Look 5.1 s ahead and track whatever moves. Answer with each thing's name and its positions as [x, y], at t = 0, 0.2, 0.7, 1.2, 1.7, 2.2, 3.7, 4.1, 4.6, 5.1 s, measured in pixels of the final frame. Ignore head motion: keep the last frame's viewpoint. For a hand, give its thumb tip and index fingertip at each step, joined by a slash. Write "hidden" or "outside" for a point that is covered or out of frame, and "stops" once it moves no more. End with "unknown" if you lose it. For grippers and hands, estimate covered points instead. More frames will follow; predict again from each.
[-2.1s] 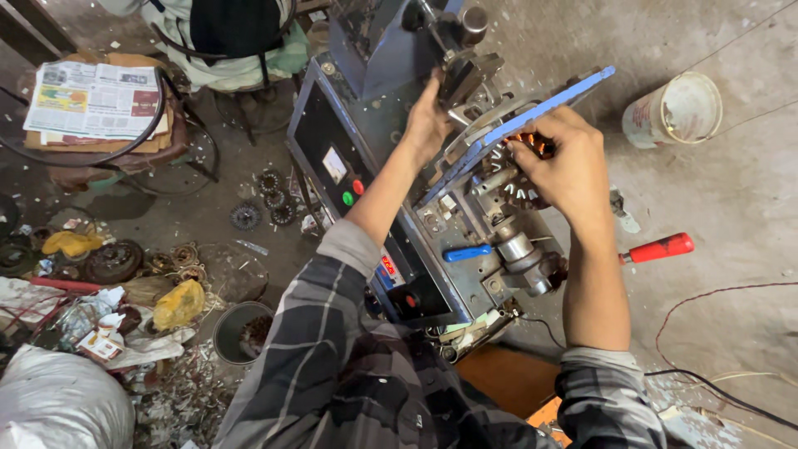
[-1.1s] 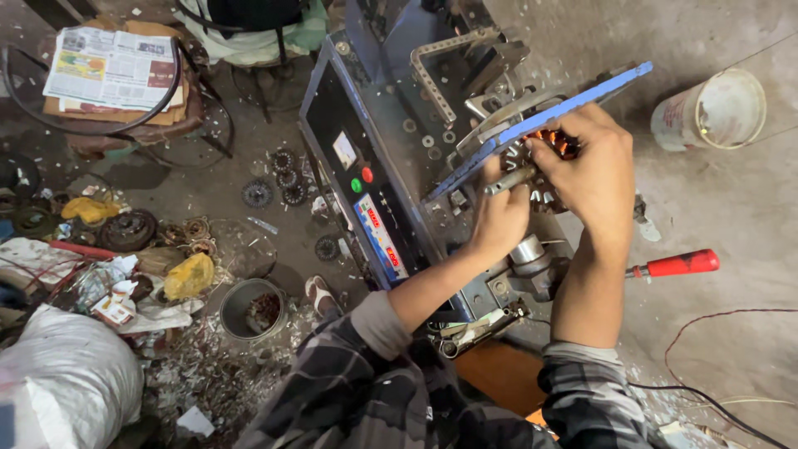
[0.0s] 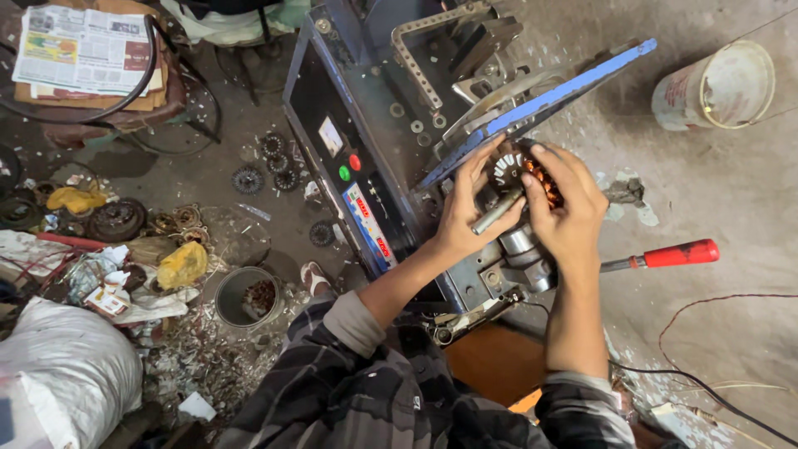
motor stator with copper windings and steel shaft: [525, 182] [524, 183] [538, 175] [533, 165] [526, 165] [521, 158] [535, 152] stops
left hand: [521, 203]/[492, 142] [507, 208]/[484, 147] [493, 147]/[516, 139] [491, 143]/[504, 131] [426, 228]/[429, 219] [336, 187]/[335, 178] [510, 139]/[522, 128] stops
right hand: [523, 177]/[543, 148] [532, 170]/[538, 156] [536, 158]/[543, 138] [518, 144]/[525, 125] [521, 142]/[529, 126] [518, 134]/[526, 118] [523, 129]/[531, 108] [527, 125]/[533, 104] [525, 127]/[530, 103] [519, 122]/[528, 101]

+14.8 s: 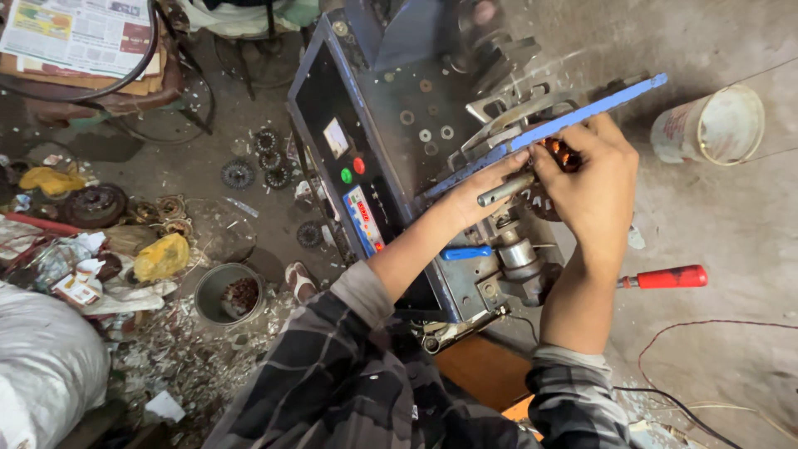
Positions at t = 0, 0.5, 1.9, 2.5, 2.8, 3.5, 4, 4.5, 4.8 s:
motor stator with copper windings and steel shaft: [544, 176] [545, 164] [547, 185] [545, 175] [549, 192] [551, 220] [558, 187] [545, 180] [542, 175]
left hand: [519, 157]/[527, 155] [469, 214]/[493, 197] [438, 44]/[424, 37] [538, 198]/[524, 158] [539, 206]/[531, 162] [527, 228]/[546, 166] [517, 158]/[538, 153] [505, 151]/[524, 149] [502, 151]/[522, 147]
right hand: [537, 150]/[545, 123] [535, 138]/[542, 108] [540, 158]/[549, 132] [546, 155]/[555, 127] [552, 177]/[577, 141] [553, 200]/[562, 189] [563, 168]/[574, 152] [549, 152]/[555, 136] [540, 145]/[551, 132]

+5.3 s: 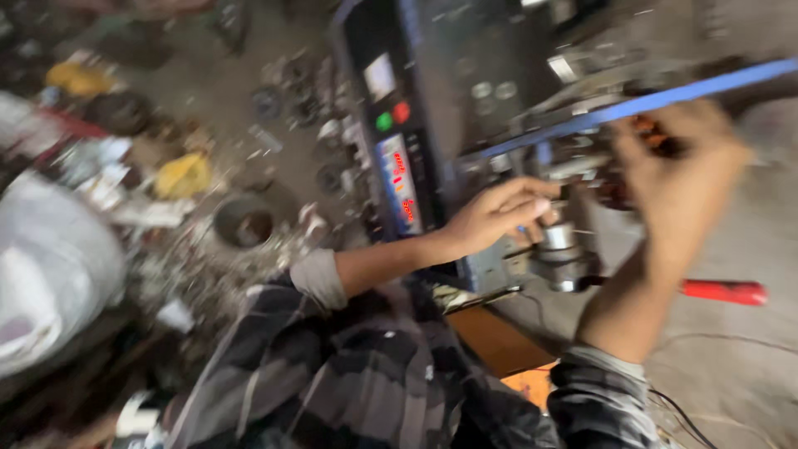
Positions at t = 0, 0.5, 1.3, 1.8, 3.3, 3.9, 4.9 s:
motor stator with copper windings and steel shaft: [618, 160] [624, 145] [631, 147] [628, 153] [626, 155] [626, 160] [614, 136]
left hand: [528, 196]/[541, 189] [395, 167]/[375, 142] [537, 168]/[552, 144] [600, 131]/[612, 125] [576, 119]/[597, 115] [602, 134]/[611, 116] [587, 120]/[596, 107]
right hand: [621, 134]/[638, 112] [622, 118]/[638, 104] [632, 121]/[647, 88] [642, 123]/[662, 93] [645, 121]/[669, 89] [641, 129]/[662, 104] [635, 101]/[648, 65]

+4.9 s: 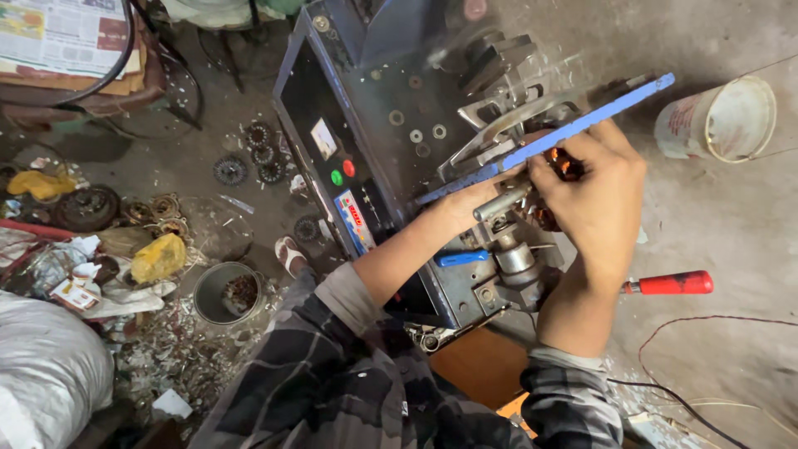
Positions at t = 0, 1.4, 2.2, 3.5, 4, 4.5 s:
right hand: [541, 162]/[542, 133] [550, 168]/[553, 143] [547, 167]/[550, 143] [545, 171]/[554, 144] stops

